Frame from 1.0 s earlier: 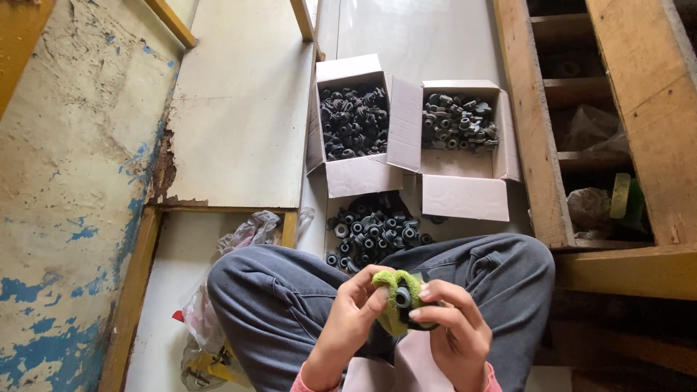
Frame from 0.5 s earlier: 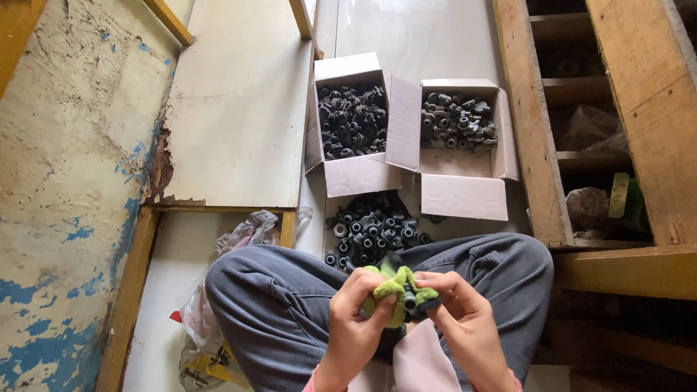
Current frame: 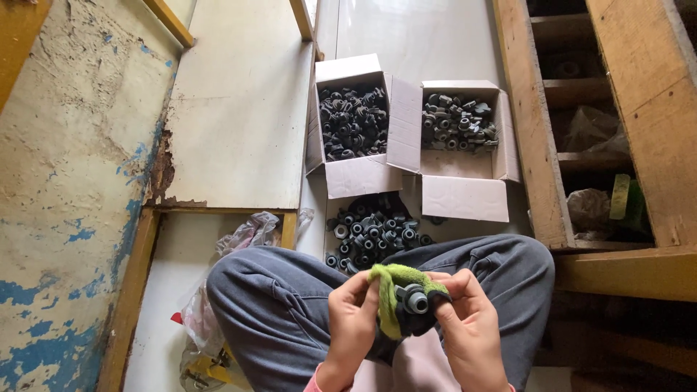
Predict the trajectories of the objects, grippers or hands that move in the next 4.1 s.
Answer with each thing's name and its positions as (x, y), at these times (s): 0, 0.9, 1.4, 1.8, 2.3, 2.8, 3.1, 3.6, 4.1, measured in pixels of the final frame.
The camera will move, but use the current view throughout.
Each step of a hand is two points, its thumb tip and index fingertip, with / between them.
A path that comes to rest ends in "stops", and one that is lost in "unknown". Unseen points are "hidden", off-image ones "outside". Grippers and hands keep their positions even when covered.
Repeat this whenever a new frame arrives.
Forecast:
green cleaning cloth: (400, 283) (406, 284) (410, 292) (414, 293) (414, 296) (406, 274) (380, 286) (402, 275) (380, 275)
dark gray plastic knob: (414, 299) (405, 298) (396, 297) (404, 300) (395, 295) (385, 297) (388, 311) (386, 306) (384, 321)
left hand: (384, 280)/(392, 284) (409, 313)/(403, 287) (395, 302)/(392, 286) (406, 311)/(409, 285) (395, 308)/(386, 283) (386, 313)/(356, 268) (380, 313)/(376, 287) (378, 309)/(365, 267) (381, 320)/(366, 271)
right hand: (435, 297)/(441, 295) (429, 305)/(431, 299) (412, 313)/(420, 311) (425, 307)/(429, 302) (427, 300)/(434, 301) (428, 296)/(426, 285) (410, 293)/(417, 289) (427, 287)/(429, 282) (412, 304)/(395, 296)

